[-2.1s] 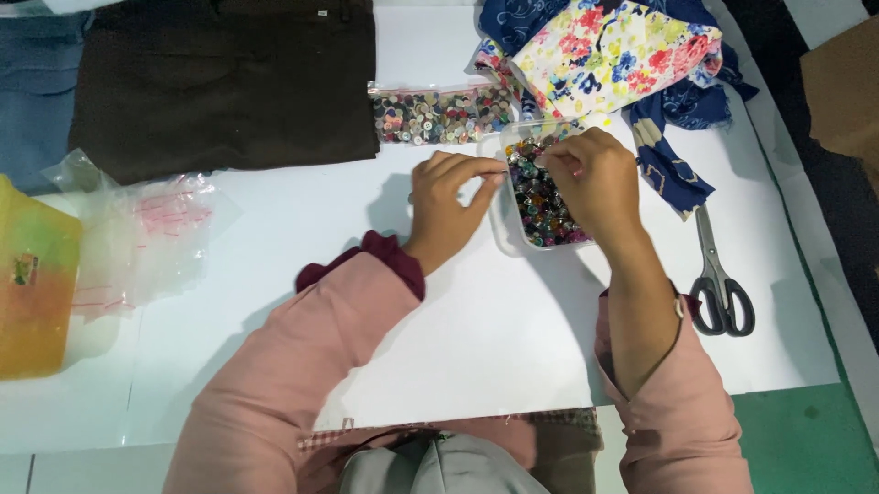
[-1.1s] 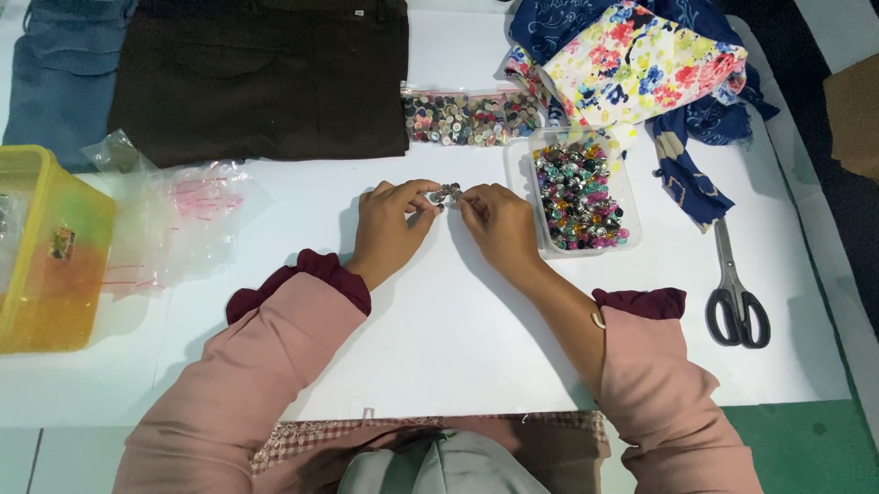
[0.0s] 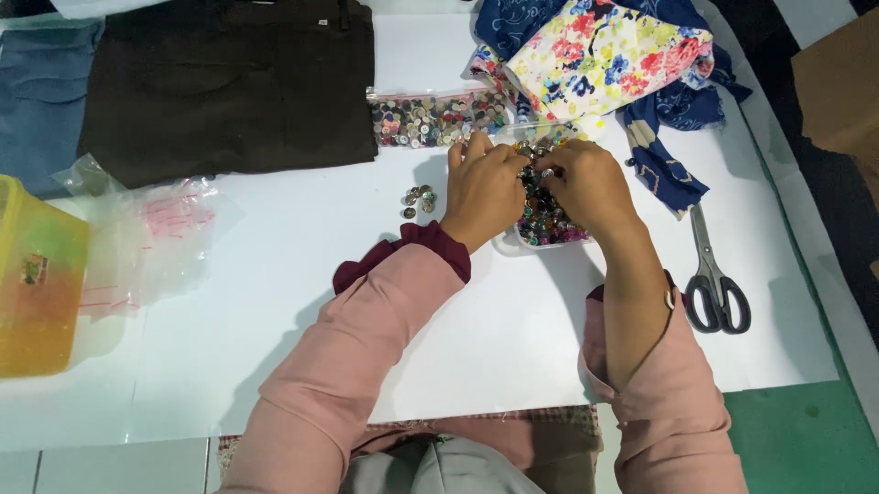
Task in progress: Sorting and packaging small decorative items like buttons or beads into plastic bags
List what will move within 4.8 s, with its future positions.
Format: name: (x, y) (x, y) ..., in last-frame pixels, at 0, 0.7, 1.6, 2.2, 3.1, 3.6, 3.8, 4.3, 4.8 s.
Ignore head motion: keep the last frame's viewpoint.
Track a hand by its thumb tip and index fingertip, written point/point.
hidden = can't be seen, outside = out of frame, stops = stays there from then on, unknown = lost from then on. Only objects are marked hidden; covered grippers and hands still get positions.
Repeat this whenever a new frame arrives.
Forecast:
left hand: (516, 178)/(526, 165) (536, 181)/(539, 151) (520, 166)/(528, 157) (425, 187)/(430, 183) (313, 265)/(314, 247) (93, 328)/(58, 287) (84, 332)/(31, 297) (99, 328)/(25, 295) (116, 325)/(43, 289)
right hand: (551, 181)/(541, 168) (535, 158)/(538, 158) (543, 172)/(535, 161) (522, 150)/(511, 149) (383, 247)/(385, 247) (174, 316)/(156, 319) (120, 310)/(89, 309) (102, 315)/(101, 317) (98, 310)/(98, 313)

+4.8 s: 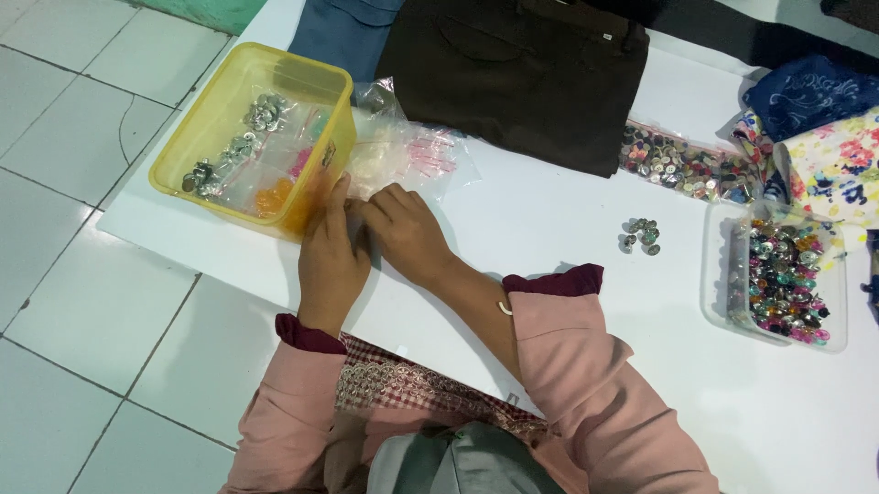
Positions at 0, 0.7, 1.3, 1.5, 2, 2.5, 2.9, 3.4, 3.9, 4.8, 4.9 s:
small clear zip bag: hidden (374, 201) (509, 260) (562, 265) (600, 222) (622, 227) (616, 244) (599, 238) (603, 226) (610, 230) (607, 234)
left hand: (361, 228)/(345, 177) (377, 219)/(357, 186) (479, 284)/(460, 225) (562, 296)/(566, 221) (601, 205)/(601, 208) (618, 219)/(618, 229) (609, 251)/(653, 211) (606, 256)/(630, 218) (623, 248)/(629, 207) (629, 252)/(636, 210) (631, 255)/(637, 213)
right hand: (365, 210)/(363, 213) (399, 210)/(392, 193) (541, 252)/(567, 197) (587, 256)/(620, 215) (662, 223)/(663, 207) (642, 231)/(631, 225) (626, 236)/(624, 228) (615, 241)/(621, 232) (675, 223)/(667, 205) (652, 224)/(659, 214) (646, 228)/(649, 220)

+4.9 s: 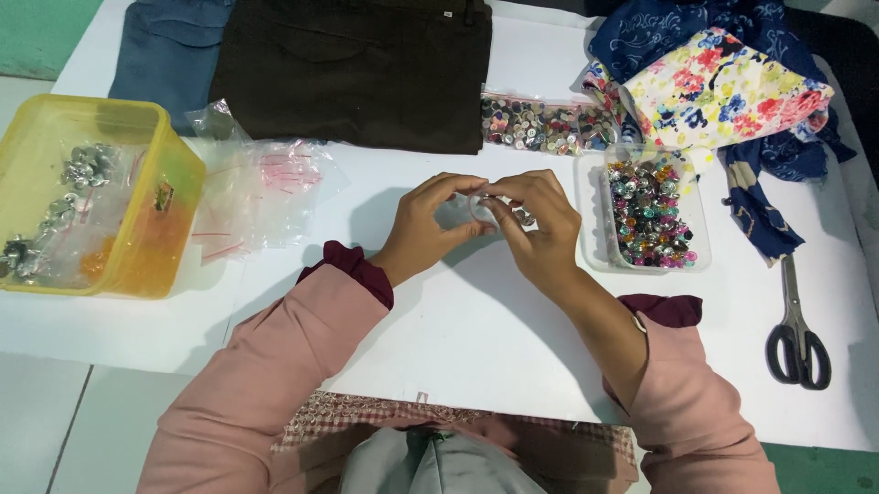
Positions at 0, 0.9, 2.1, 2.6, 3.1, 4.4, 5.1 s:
small clear zip bag: (464, 210) (467, 202) (469, 204) (468, 207) (467, 207) (470, 206) (464, 186)
brownish shiny button: hidden (508, 199) (508, 199) (508, 199) (508, 199) (489, 188) hidden
left hand: (491, 225)/(485, 183) (489, 220)/(482, 178) (488, 221)/(481, 180) (494, 223)/(487, 185) (490, 223)/(484, 183) (489, 218)/(487, 183) (474, 199)/(473, 156)
right hand: (487, 197)/(483, 190) (535, 212)/(530, 200) (534, 173)/(537, 163) (510, 184)/(503, 180) (532, 212)/(521, 187) (498, 193)/(490, 182) (507, 228)/(503, 211)

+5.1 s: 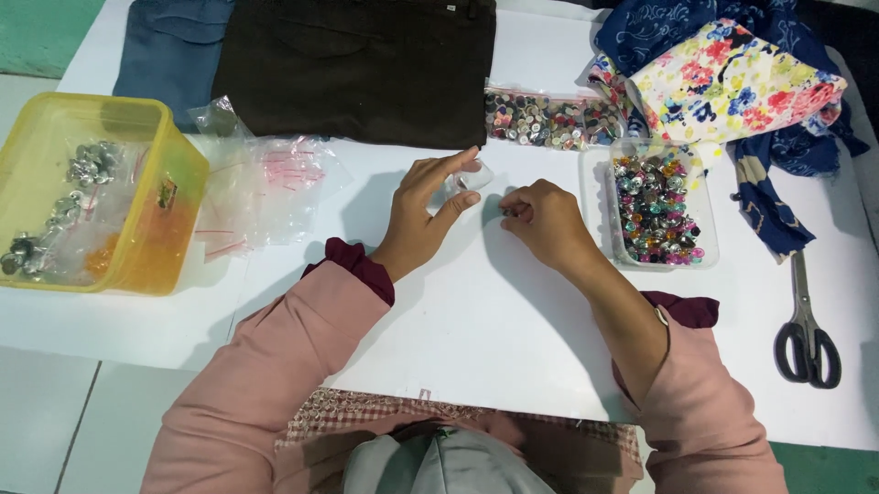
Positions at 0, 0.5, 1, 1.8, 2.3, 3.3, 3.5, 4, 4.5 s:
small clear zip bag: (467, 180) (472, 201) (478, 209) (471, 219) (472, 219) (236, 305) (132, 285) (51, 212) (62, 206)
brownish shiny button: (508, 210) (520, 182) hidden hidden hidden hidden hidden hidden hidden
left hand: (476, 193)/(476, 149) (483, 206)/(489, 169) (489, 214)/(495, 181) (474, 191)/(480, 222) (482, 210)/(489, 187) (239, 304)/(242, 293) (161, 308)/(143, 290) (3, 213)/(23, 217) outside/(9, 227)
right hand: (511, 222)/(506, 205) (518, 192)/(519, 176) (494, 194)/(486, 183) (494, 207)/(486, 171) (490, 206)/(499, 175) (239, 294)/(228, 276) (144, 263)/(124, 265) (103, 201)/(104, 217) (139, 164)/(85, 185)

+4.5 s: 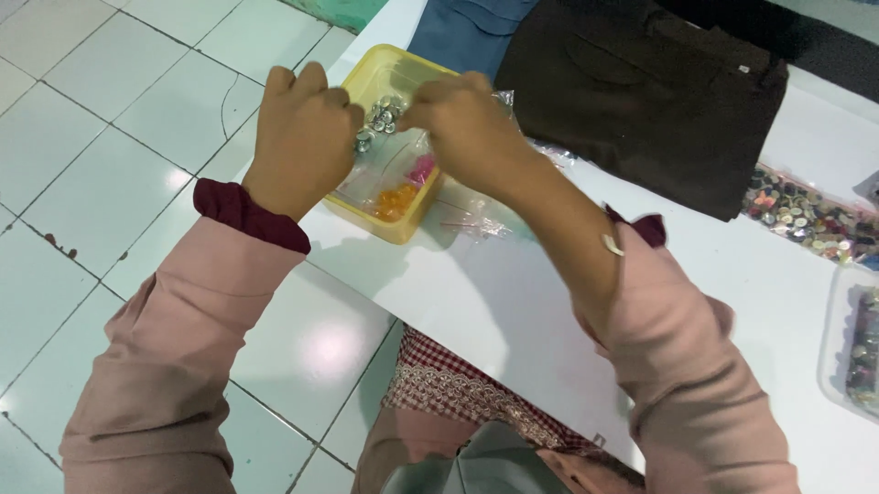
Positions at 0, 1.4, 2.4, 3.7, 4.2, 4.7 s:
left hand: (315, 128)/(332, 145) outside outside (740, 266)/(764, 260) (855, 306)/outside outside
right hand: (448, 129)/(400, 131) outside outside (790, 290)/(780, 279) outside outside

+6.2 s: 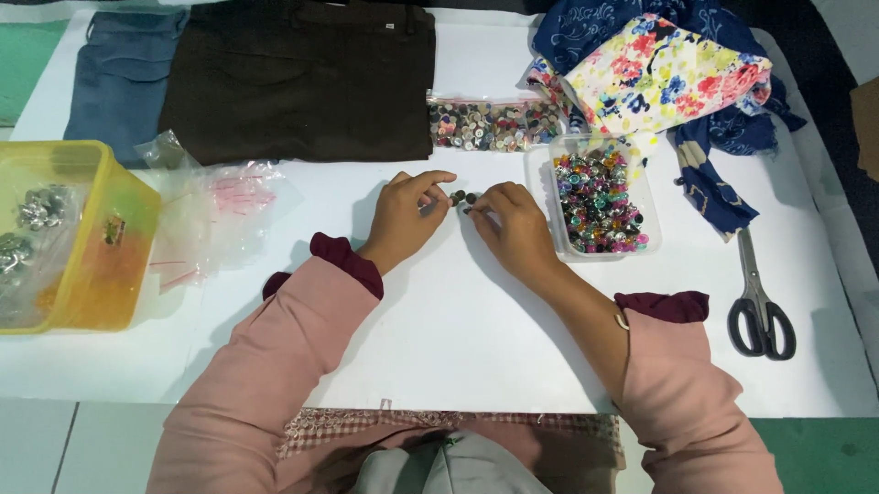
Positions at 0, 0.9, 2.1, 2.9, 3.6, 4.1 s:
dark round button: hidden hidden hidden (521, 153) (452, 213) (449, 210)
left hand: (446, 203)/(453, 184) (523, 189)/(534, 182) (587, 151)/(585, 159) (516, 155)/(513, 151) (444, 216)/(449, 210) (533, 226)/(541, 219)
right hand: (479, 210)/(478, 208) (615, 147)/(614, 133) (611, 178)/(610, 166) (584, 155)/(588, 150) (487, 219)/(484, 214) (604, 193)/(605, 191)

